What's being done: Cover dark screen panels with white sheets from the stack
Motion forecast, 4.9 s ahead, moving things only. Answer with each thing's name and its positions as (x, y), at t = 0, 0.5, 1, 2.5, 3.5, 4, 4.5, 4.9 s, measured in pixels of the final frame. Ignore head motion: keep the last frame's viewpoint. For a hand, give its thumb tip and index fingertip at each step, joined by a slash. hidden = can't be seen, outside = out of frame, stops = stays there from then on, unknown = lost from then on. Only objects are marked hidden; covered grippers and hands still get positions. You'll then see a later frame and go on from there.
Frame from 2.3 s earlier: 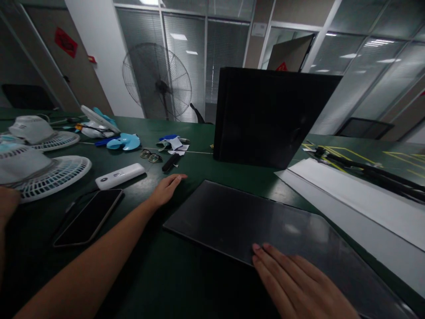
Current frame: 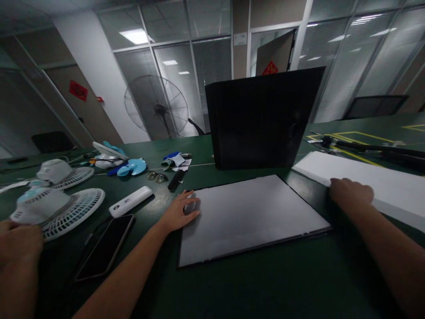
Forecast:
translucent white sheet: (369, 182) (359, 185) (275, 205) (236, 219) hidden hidden hidden hidden
opaque white sheet: hidden hidden (340, 173) hidden (244, 214) (241, 215) stops
translucent white sheet: hidden hidden hidden (350, 176) (350, 176) (350, 176) (363, 189) (321, 209)
left hand: (198, 213)/(198, 201) (197, 211)/(198, 201) (194, 204)/(196, 195) (197, 208)/(195, 196) (198, 209)/(195, 196) (196, 207)/(194, 196) (196, 206)/(190, 194) (195, 205)/(191, 193)
right hand: (332, 186)/(333, 186) (323, 187)/(323, 190) (254, 223)/(246, 221) unknown

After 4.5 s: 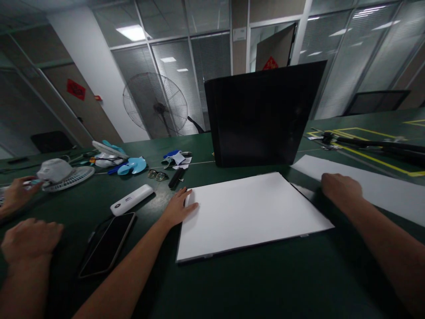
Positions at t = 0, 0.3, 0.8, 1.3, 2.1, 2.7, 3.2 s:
translucent white sheet: (365, 184) (323, 204) (250, 210) (244, 211) (245, 211) (250, 200) (252, 197)
right hand: (330, 183)/(328, 187) (283, 203)/(280, 202) (242, 258)/(227, 246) (242, 256)/(227, 233) (242, 251)/(237, 246) (265, 234)/(254, 227) (263, 222)/(258, 218)

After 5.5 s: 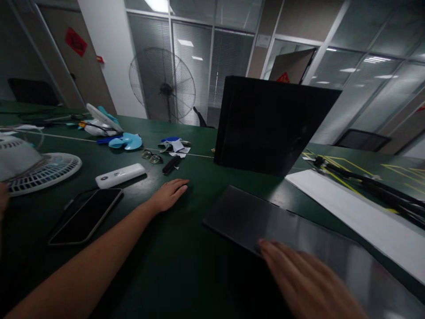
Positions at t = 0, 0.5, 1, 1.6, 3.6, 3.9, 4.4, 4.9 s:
dark screen panel: (305, 248) (237, 218) (237, 218) (237, 218) (237, 218) hidden hidden hidden
translucent white sheet: hidden hidden hidden hidden (335, 197) (335, 197) (335, 197) (316, 220)
opaque white sheet: hidden hidden hidden (345, 198) (302, 220) (240, 213) (237, 213) (237, 213)
translucent white sheet: (362, 211) (362, 211) (342, 207) (258, 229) (216, 216) hidden hidden hidden
left hand: (187, 186)/(190, 182) (189, 197)/(192, 186) (190, 193)/(191, 185) (192, 198)/(192, 181) (190, 192)/(192, 184) (193, 201)/(190, 181) (193, 195)/(192, 186) (192, 197)/(192, 186)
right hand: (287, 275)/(263, 253) (293, 188)/(296, 182) (307, 203)/(307, 206) (221, 282)/(211, 249) (264, 227)/(262, 230) (229, 257)/(214, 244) (305, 195)/(320, 191) (278, 211)/(275, 213)

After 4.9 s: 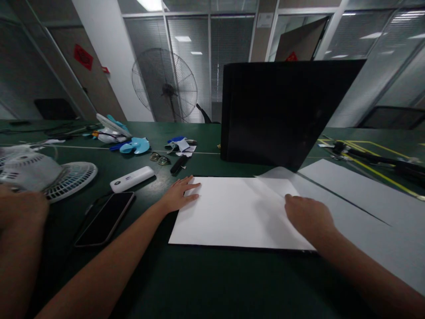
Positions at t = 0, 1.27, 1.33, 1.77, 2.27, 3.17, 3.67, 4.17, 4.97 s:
grey translucent sheet: (379, 195) (372, 205) (363, 206) (251, 218) (258, 212) (255, 212) (249, 210) (245, 212) (249, 211)
translucent white sheet: (339, 217) (247, 212) (247, 212) hidden hidden hidden hidden hidden hidden
left hand: (199, 196)/(200, 185) (197, 198)/(200, 184) (197, 197)/(200, 184) (199, 197)/(197, 179) (198, 193)/(199, 183) (196, 193)/(195, 181) stops
right hand: (292, 206)/(289, 208) (321, 193)/(319, 198) (312, 195)/(309, 198) (246, 247)/(231, 238) (242, 256)/(228, 235) (241, 254)/(226, 233) (258, 216)/(263, 194) (284, 196)/(292, 189) (274, 257)/(255, 211)

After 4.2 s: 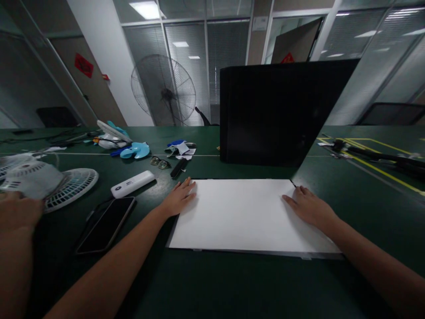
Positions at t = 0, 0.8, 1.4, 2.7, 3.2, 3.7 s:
right hand: (285, 197)/(293, 189) (276, 260)/(256, 213) (248, 262)/(242, 219) (243, 260)/(233, 222) stops

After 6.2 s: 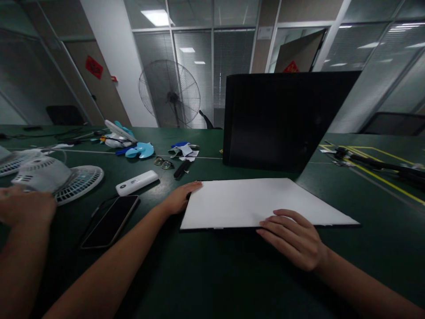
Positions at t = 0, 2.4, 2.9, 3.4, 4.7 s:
dark screen panel: (259, 206) hidden (250, 223) (253, 223) (253, 223)
grey translucent sheet: (256, 202) (342, 192) (342, 192) (342, 192) (302, 233)
left hand: (196, 199)/(203, 185) (198, 195)/(200, 188) (200, 202)/(203, 189) (203, 199)/(203, 188) (204, 202)/(206, 190)

